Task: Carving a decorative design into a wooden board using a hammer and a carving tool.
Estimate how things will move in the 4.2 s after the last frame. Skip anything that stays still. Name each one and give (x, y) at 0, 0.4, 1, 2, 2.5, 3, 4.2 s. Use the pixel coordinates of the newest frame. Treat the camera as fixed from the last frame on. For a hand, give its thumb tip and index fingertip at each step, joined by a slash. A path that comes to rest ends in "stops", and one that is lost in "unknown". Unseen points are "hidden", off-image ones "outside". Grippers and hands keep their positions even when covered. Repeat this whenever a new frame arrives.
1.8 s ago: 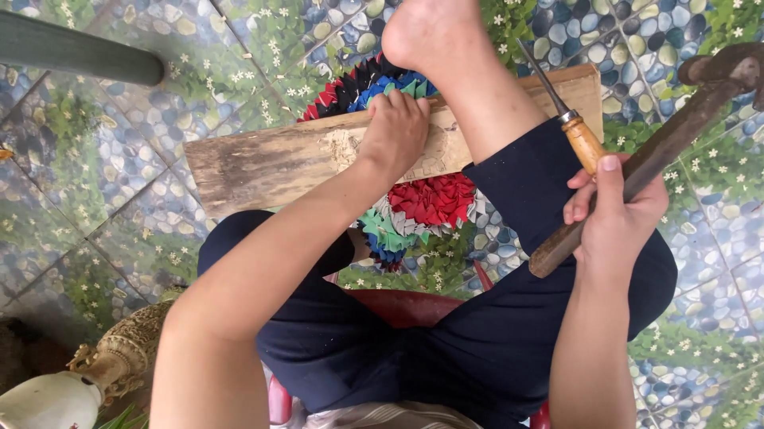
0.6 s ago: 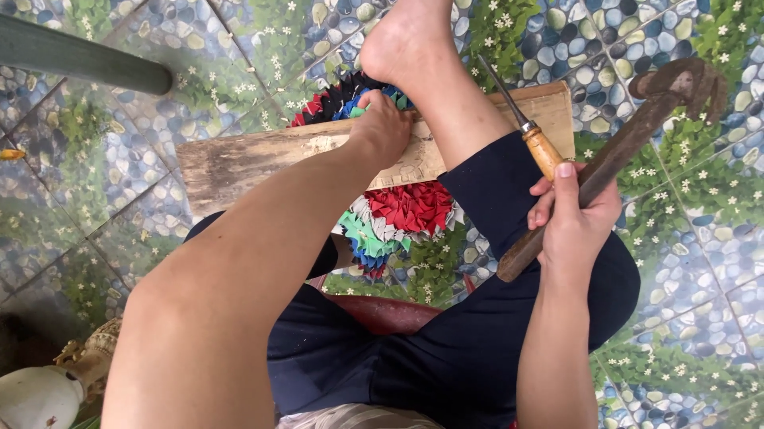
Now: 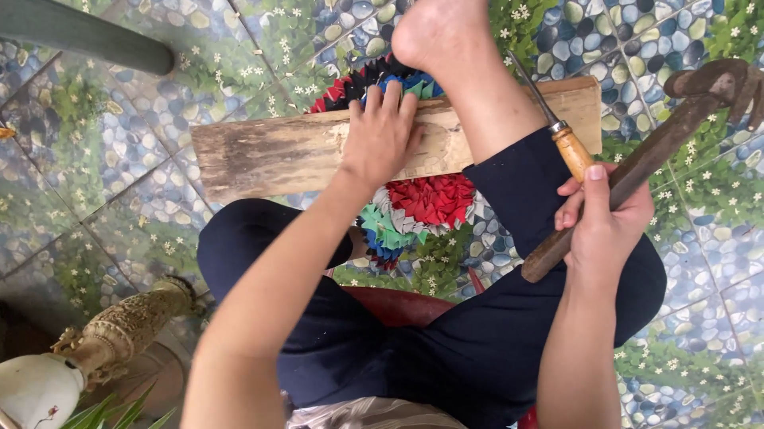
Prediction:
claw hammer with dark wooden handle: (646, 161) (642, 168) (640, 167) (636, 163) (632, 163) (628, 168) (635, 172)
left hand: (420, 128)/(404, 108) (419, 128)/(400, 117) (405, 131)/(401, 115) (395, 135)/(411, 120) (398, 134)/(414, 122) (403, 118)/(419, 116) (406, 131)/(424, 113)

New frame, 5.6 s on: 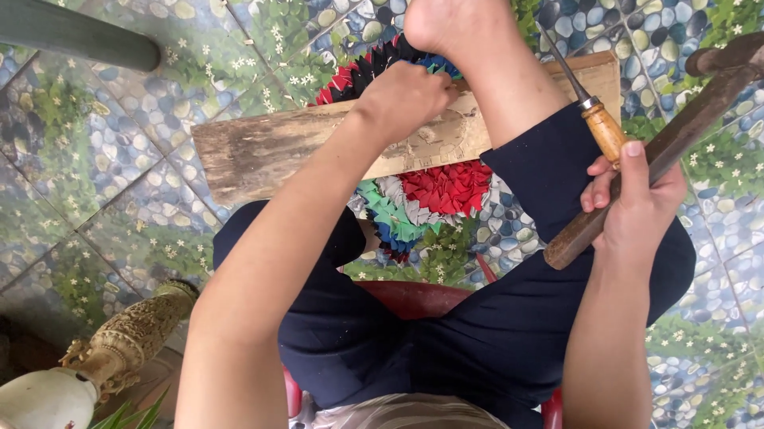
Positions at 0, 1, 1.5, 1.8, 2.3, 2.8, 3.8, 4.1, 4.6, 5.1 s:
left hand: (411, 98)/(432, 99) (416, 111)/(430, 105) (408, 119)/(406, 124) (412, 110)/(407, 129) (424, 118)/(418, 129) (430, 115)/(418, 111) (433, 114)/(426, 114) (414, 101)/(404, 109) (422, 110)/(421, 119) (431, 134)/(401, 138)

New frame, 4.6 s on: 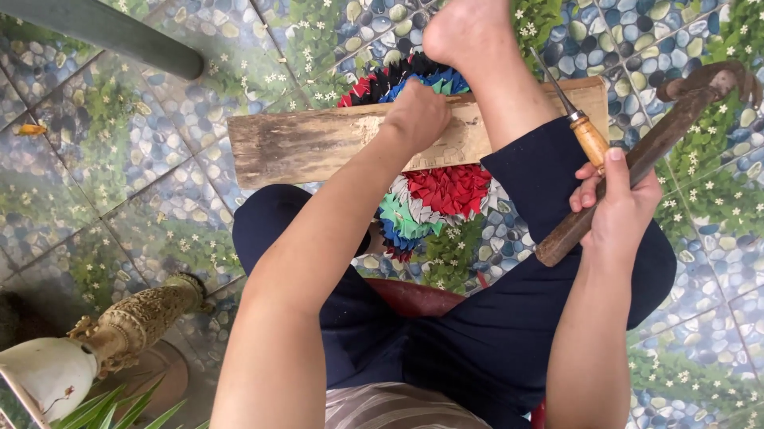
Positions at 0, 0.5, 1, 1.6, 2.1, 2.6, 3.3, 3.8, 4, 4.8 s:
claw hammer with dark wooden handle: (646, 155) (647, 155) (646, 155) (644, 153) (647, 155) (645, 151) (640, 154) (634, 171) (636, 161) (627, 158)
left hand: (428, 116)/(426, 125) (434, 137)/(407, 139) (423, 135)/(430, 138) (426, 127)/(438, 142) (425, 120)/(422, 134) (436, 132)/(424, 126) (426, 127)/(426, 123) (424, 120)/(423, 121) (448, 110)/(452, 115) (406, 128)/(427, 118)
right hand: (614, 148)/(606, 162) (615, 148)/(608, 162) (614, 148)/(609, 162) (616, 146)/(606, 162) (615, 149)/(609, 161) (615, 144)/(607, 160) (617, 141)/(605, 162) (621, 146)/(620, 161) (621, 144)/(628, 171) (608, 141)/(602, 157)

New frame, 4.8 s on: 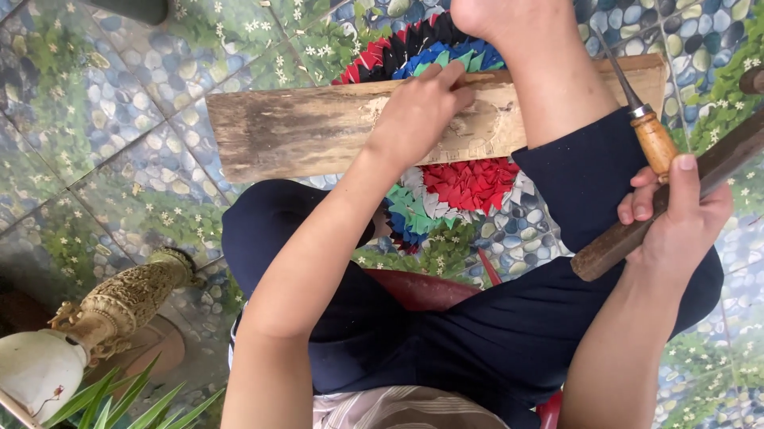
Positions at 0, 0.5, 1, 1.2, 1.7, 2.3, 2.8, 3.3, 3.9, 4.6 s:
claw hammer with dark wooden handle: (704, 174) (701, 172) (645, 187) (587, 187) (612, 202) (642, 382) outside outside (638, 367) (616, 343)
carving chisel with orange wooden handle: (640, 112) (634, 113) (543, 168) (509, 172) (512, 164) (506, 172) (508, 166) (511, 161) (513, 160) (517, 175)
left hand: (430, 113)/(457, 103) (435, 107)/(466, 82) outside/(411, 24) (550, 215)/(562, 149) (568, 242)/(541, 190) (569, 194)/(531, 195) (571, 189)/(535, 188) (576, 178)/(538, 182) (549, 172)/(550, 180) (583, 187)/(546, 198)
right hand: (685, 153)/(669, 168) (680, 155)/(665, 169) (581, 203)/(592, 198) (539, 204)/(548, 205) (596, 228)/(569, 224) (582, 379)/(572, 375) (600, 416)/(592, 413) (592, 428)/(584, 422) (569, 349)/(571, 350) (560, 334)/(550, 345)

